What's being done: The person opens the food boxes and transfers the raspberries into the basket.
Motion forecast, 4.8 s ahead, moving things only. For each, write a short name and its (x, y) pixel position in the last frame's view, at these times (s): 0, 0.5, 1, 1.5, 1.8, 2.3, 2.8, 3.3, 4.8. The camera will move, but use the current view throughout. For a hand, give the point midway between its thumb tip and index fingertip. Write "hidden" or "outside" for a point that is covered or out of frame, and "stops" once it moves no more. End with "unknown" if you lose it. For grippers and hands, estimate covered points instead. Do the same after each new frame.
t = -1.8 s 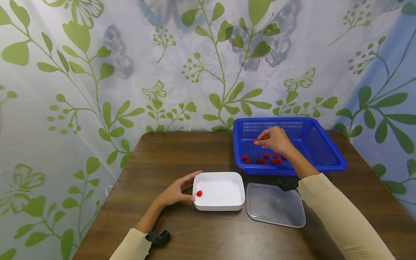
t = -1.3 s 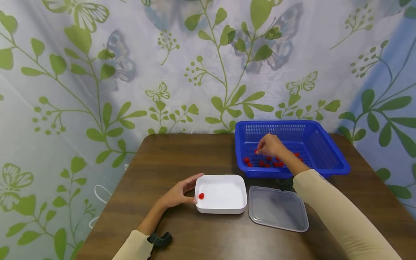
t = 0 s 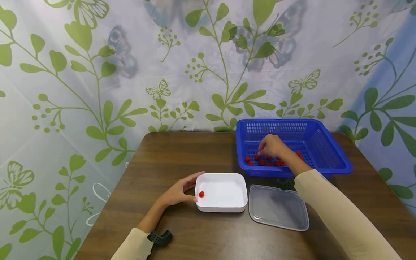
right hand: (263, 153) (262, 146) (259, 150) (250, 158) (246, 162) (237, 172) (223, 181) (212, 186) (204, 196)

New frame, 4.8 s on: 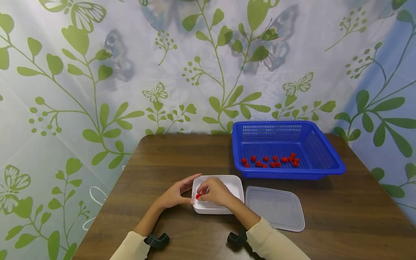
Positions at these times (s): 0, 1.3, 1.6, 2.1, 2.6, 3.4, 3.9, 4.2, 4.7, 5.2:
red raspberry: (198, 196) (200, 196) (200, 195) (200, 196) (202, 194) (206, 183) (210, 177) (213, 173) (222, 165) (228, 160)
right hand: (201, 198) (203, 196) (203, 196) (203, 197) (205, 194) (209, 184) (213, 177) (216, 174) (224, 167) (232, 161)

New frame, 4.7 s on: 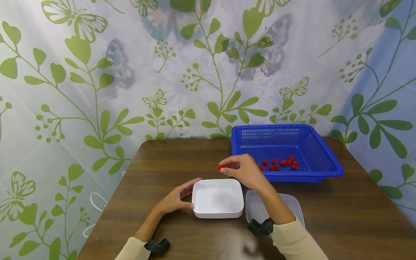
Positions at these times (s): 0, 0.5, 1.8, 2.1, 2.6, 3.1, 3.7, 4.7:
red raspberry: (220, 168) (227, 163) (260, 157) (266, 156) (272, 155) (271, 151) (269, 150) hidden
right hand: (223, 170) (230, 164) (263, 157) (270, 155) (276, 154) (275, 151) (273, 150) unknown

